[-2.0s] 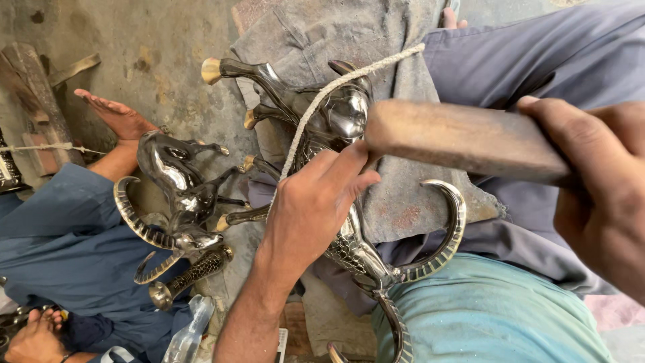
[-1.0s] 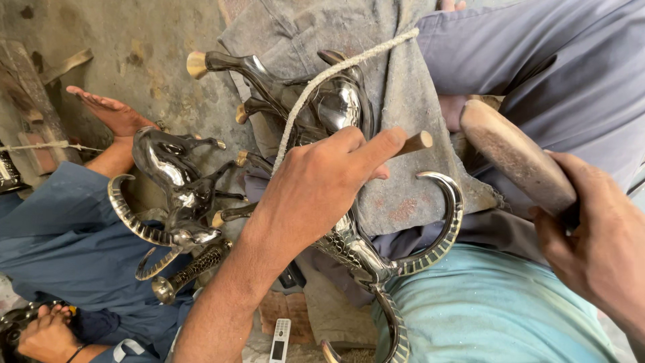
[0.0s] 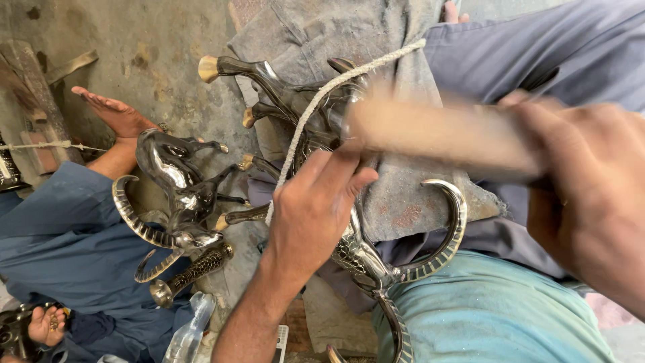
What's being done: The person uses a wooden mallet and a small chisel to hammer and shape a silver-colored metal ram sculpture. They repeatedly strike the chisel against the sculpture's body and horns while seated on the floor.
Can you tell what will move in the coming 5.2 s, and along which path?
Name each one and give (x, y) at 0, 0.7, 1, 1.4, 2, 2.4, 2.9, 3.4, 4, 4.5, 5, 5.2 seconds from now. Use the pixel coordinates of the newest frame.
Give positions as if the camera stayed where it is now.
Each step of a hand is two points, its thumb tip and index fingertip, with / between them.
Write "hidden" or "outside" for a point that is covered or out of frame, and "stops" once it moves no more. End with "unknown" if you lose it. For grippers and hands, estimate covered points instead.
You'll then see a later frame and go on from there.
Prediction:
wooden block mallet: (469, 139) (423, 194) (463, 179) (488, 195) (513, 203) (509, 220) (499, 203) (578, 170) (550, 146) (506, 113) (464, 111) (455, 94)
small wooden-handled chisel: hidden hidden hidden hidden (267, 184) (272, 176) (266, 167) (391, 142) (418, 135) (368, 133) (321, 184) (328, 190)
left hand: (370, 177)/(358, 141) (346, 191)/(325, 187) (347, 201)/(336, 185) (359, 190)/(354, 176) (288, 175)/(266, 170) (290, 171)/(273, 164) (288, 164)/(272, 155) (399, 170)/(404, 119) (402, 146)/(423, 123) (380, 159)/(365, 118) (348, 171)/(318, 172) (355, 174)/(325, 180)
right hand: (546, 171)/(528, 102) (501, 179)/(470, 109) (545, 186)/(516, 104) (543, 203)/(554, 125) (510, 250)/(508, 197) (520, 215)/(536, 181) (489, 222)/(515, 175) (545, 226)/(578, 161) (517, 194)/(551, 145) (558, 156)/(576, 81) (545, 117)/(519, 59) (544, 94)/(512, 40)

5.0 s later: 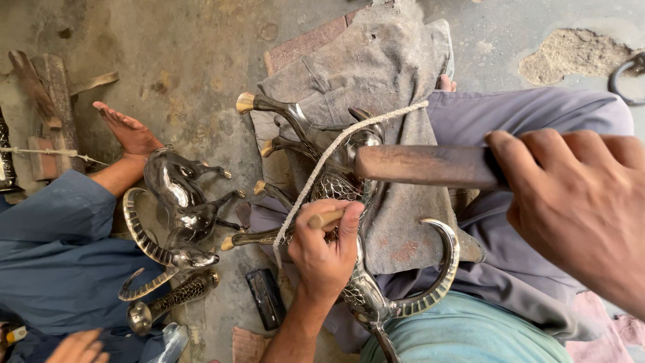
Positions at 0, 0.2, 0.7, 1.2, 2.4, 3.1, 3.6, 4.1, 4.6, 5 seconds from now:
wooden block mallet: (459, 167) (451, 153) (464, 209) (453, 162) (408, 158) (386, 248) (338, 222) (420, 157) (436, 91) (417, 133)
small wooden-handled chisel: (333, 217) (339, 223) (348, 199) (357, 173) hidden (332, 218) (333, 206) (335, 191) (337, 172) (335, 192)
left hand: (358, 207)/(332, 206) (363, 211)/(338, 213) (370, 214)/(359, 209) (376, 186)/(356, 153) (351, 193)/(338, 187) (354, 215)/(351, 219) (360, 215)/(355, 221) (374, 201)/(354, 191) (356, 180)/(336, 158) (356, 190)/(340, 186)
right hand: (522, 180)/(502, 133) (521, 161)/(496, 118) (556, 215)/(520, 147) (507, 185)/(493, 135) (520, 156)/(460, 94) (440, 223)/(405, 146) (423, 212)/(357, 149) (529, 156)/(469, 100) (498, 111)/(469, 63) (506, 119)/(444, 79)

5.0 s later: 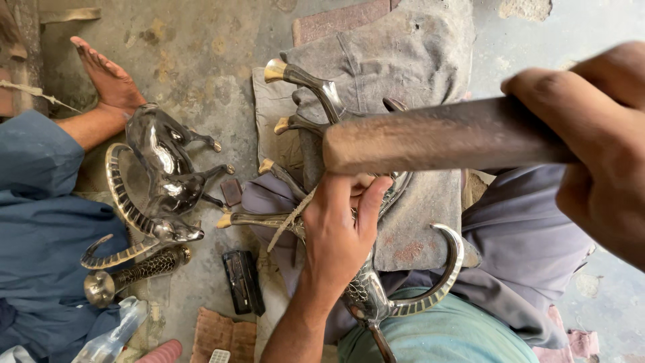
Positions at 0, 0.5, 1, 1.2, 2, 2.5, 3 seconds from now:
wooden block mallet: (474, 134) (552, 190) (561, 189) (562, 196) (525, 197) (534, 206) (527, 239)
small wooden-handled chisel: (363, 183) (271, 256) (380, 179) (394, 184) (432, 180) (455, 178) hidden
left hand: (386, 184)/(369, 177) (289, 250)/(270, 240) (401, 185)/(382, 162) (418, 192)/(397, 172) (413, 196)/(420, 176) (435, 187)/(459, 170) (394, 212)/(395, 194)
right hand: (566, 135)/(515, 83) (534, 232)/(558, 214) (544, 227)/(581, 197) (553, 227)/(587, 198) (571, 230)/(578, 168) (527, 237)/(555, 201) (562, 269)/(577, 203)

